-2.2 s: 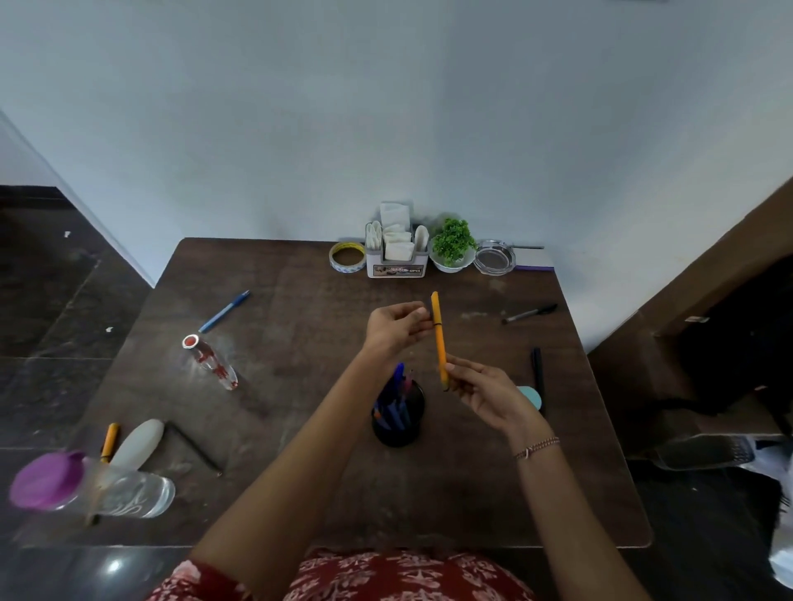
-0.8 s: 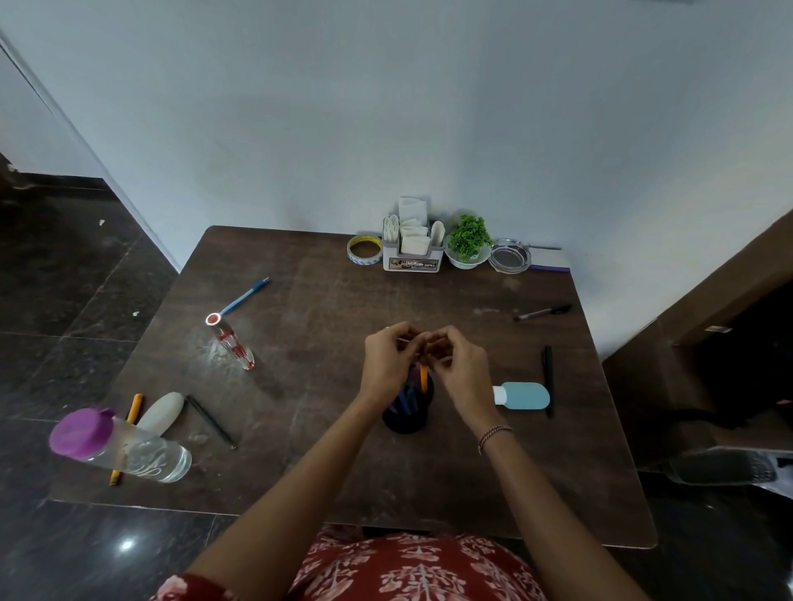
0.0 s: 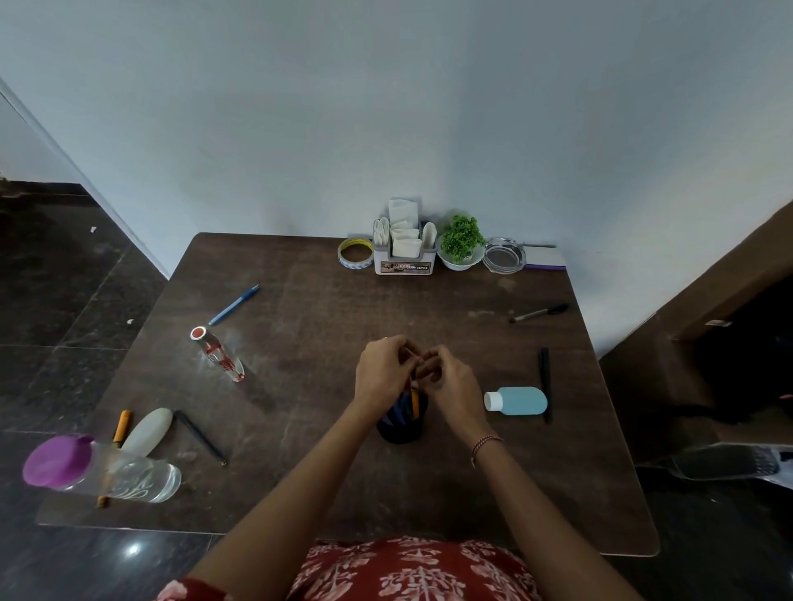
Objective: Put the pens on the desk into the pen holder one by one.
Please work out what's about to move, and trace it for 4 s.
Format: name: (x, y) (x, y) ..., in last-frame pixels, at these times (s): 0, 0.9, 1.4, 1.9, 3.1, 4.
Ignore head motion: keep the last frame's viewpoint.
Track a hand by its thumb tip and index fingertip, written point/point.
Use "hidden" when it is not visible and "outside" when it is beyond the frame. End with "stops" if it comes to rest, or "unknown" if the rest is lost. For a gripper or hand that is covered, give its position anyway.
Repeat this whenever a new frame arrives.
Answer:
clear pen with black cap: (539, 313) (539, 313) (539, 313) (538, 313) (461, 313) (401, 378)
left hand: (418, 356)/(418, 351) (483, 308)/(488, 316) (511, 295)/(515, 308) (512, 292)/(512, 309) (408, 312)/(414, 308) (391, 369)/(397, 359)
right hand: (414, 379)/(421, 360) (541, 318)/(538, 315) (565, 306)/(569, 298) (561, 312)/(563, 304) (506, 317)/(517, 316) (418, 364)/(411, 369)

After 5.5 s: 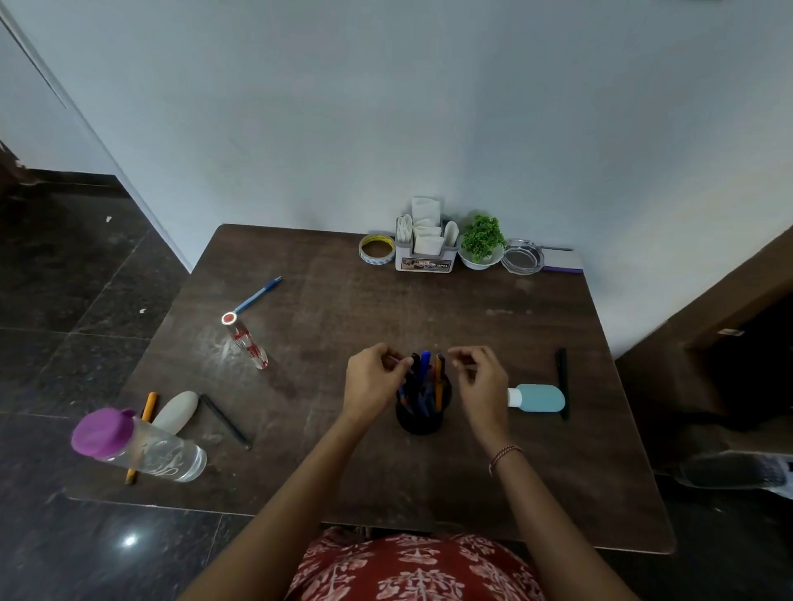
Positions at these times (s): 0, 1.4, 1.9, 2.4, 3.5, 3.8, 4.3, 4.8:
dark blue pen: (563, 383) (564, 383) (558, 381) (555, 359) (432, 336) (426, 343) (427, 361) (425, 364)
left hand: (409, 357)/(403, 360) (564, 348)/(567, 365) (577, 348)/(570, 365) (562, 340)/(571, 344) (434, 327)/(431, 327) (431, 347)/(423, 341) (434, 353)/(428, 343) (424, 362)/(424, 351)
right hand: (456, 362)/(451, 352) (580, 375)/(577, 370) (574, 375)/(566, 367) (565, 355)/(563, 345) (442, 348)/(436, 329) (437, 330)/(434, 316) (431, 347)/(428, 333) (434, 361)/(424, 345)

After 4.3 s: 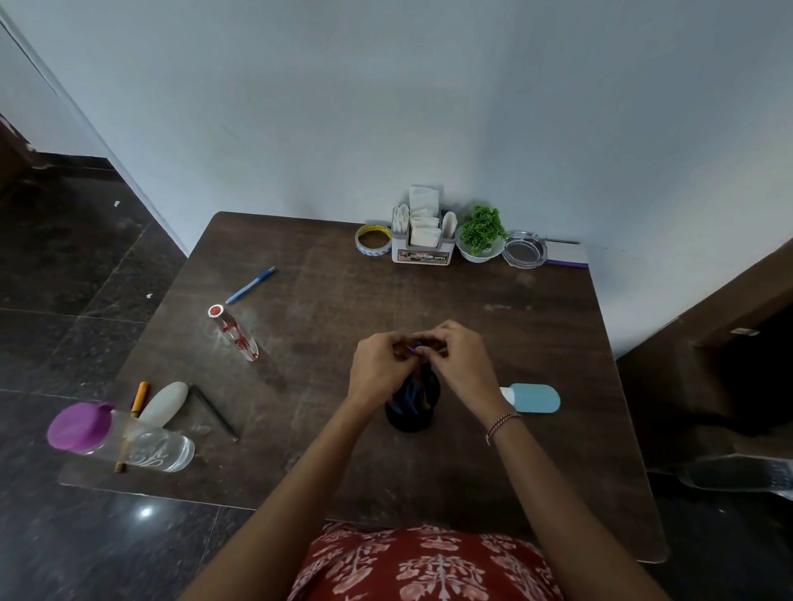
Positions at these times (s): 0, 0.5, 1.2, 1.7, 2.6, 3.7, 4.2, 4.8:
black pen: (216, 413) (216, 413) (216, 413) (216, 413) (216, 413) (216, 410) (253, 400) (312, 384)
left hand: (421, 353)/(416, 342) (411, 362)/(411, 350) (406, 371)/(406, 361) (382, 348)/(383, 344) (259, 388)/(263, 382) (234, 420)/(235, 424) (251, 410)/(252, 412) (303, 374)/(302, 370)
right hand: (418, 347)/(415, 331) (421, 361)/(411, 344) (418, 367)/(413, 361) (436, 354)/(428, 347) (270, 386)/(257, 373) (237, 423)/(229, 418) (268, 431)/(269, 421) (322, 373)/(317, 363)

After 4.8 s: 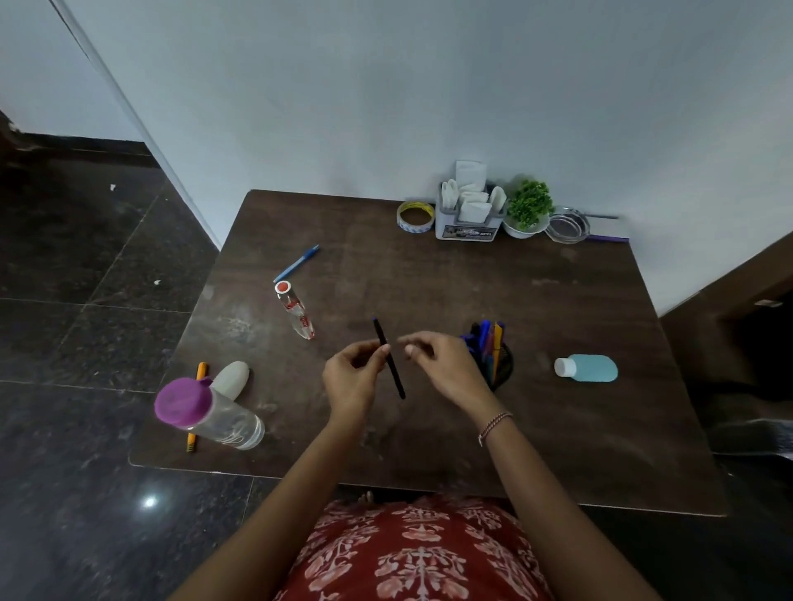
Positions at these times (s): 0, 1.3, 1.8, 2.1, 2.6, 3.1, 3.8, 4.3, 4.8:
black pen: (389, 358) (506, 325) (490, 338) (484, 346) (482, 345) hidden hidden hidden hidden
left hand: (385, 347)/(380, 344) (510, 328)/(508, 313) (496, 335)/(487, 327) (493, 349)/(482, 338) (479, 340)/(479, 332) (436, 283)/(432, 277) (293, 210)/(291, 204) (292, 267)/(286, 260) (287, 269)/(288, 268)
right hand: (409, 345)/(398, 336) (511, 318)/(513, 309) (497, 324)/(499, 322) (492, 336)/(495, 332) (495, 337)/(500, 331) (494, 293)/(501, 293) (335, 204)/(328, 204) (318, 242)/(308, 236) (314, 253)/(311, 251)

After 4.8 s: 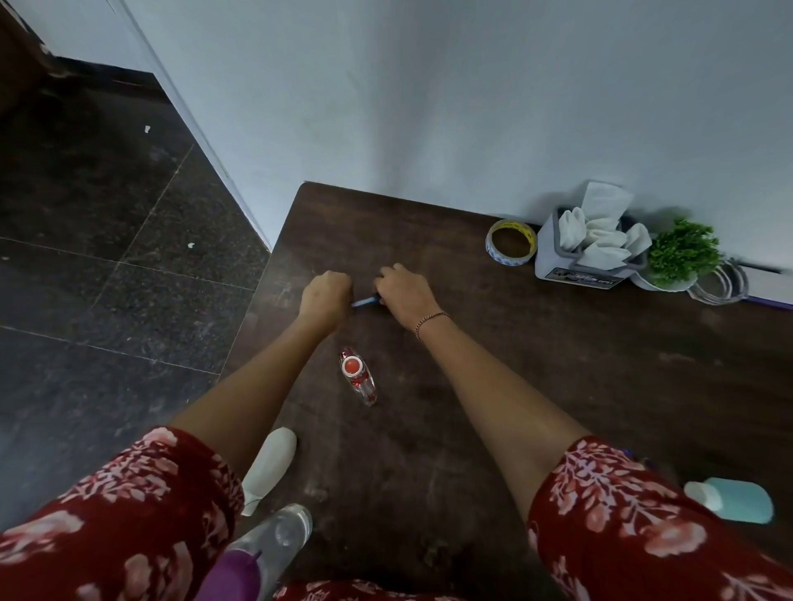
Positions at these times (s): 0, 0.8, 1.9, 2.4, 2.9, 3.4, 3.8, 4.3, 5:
light blue pen: (363, 302) (415, 282) (672, 460) (690, 515) (662, 519) (633, 512) (626, 515) hidden hidden
left hand: (348, 303)/(347, 300) (383, 279)/(385, 276) (693, 463)/(674, 444) (717, 508)/(706, 483) (693, 508)/(658, 473) (654, 521)/(636, 492) (641, 521)/(628, 491) (563, 477)/(538, 441) (150, 483)/(134, 458)
right hand: (383, 289)/(378, 283) (438, 292)/(433, 275) (725, 449)/(743, 424) (732, 489)/(729, 475) (688, 504)/(689, 493) (654, 514)/(653, 502) (652, 512)/(651, 497) (579, 477)/(586, 451) (233, 463)/(213, 458)

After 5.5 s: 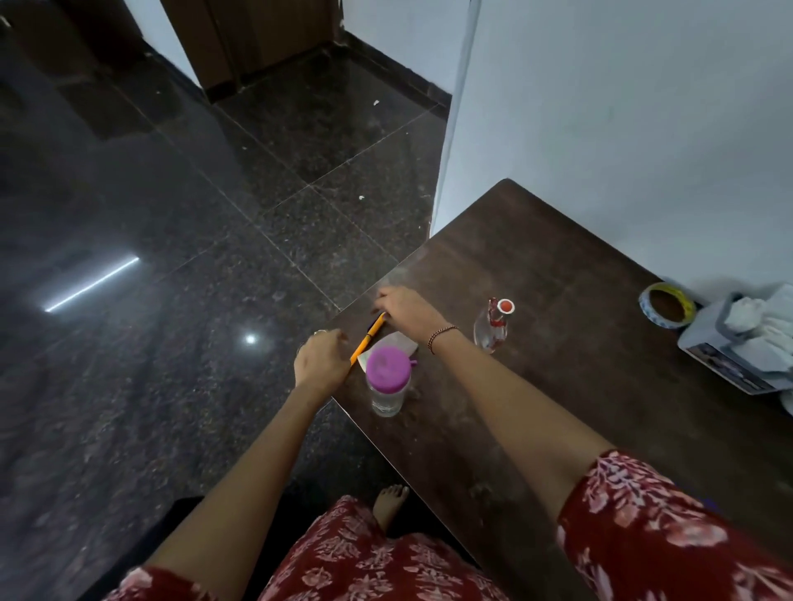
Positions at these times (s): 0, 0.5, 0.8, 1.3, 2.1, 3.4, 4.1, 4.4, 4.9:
orange pen: (367, 340) (362, 341) (358, 320) (384, 257) (594, 312) outside (697, 579) (691, 573) (689, 570)
left hand: (348, 355)/(345, 345) (342, 364)/(345, 357) (328, 336)/(341, 335) (346, 266)/(363, 258) (544, 293)/(555, 286) (788, 575)/outside (716, 564)/(708, 551) (703, 559)/(702, 547) (703, 554)/(689, 538)
right hand: (387, 312)/(372, 310) (387, 315)/(376, 320) (385, 302)/(378, 305) (421, 244)/(411, 235) (646, 323)/(637, 301) outside (745, 582)/(736, 550) (735, 573)/(727, 549) (719, 560)/(715, 544)

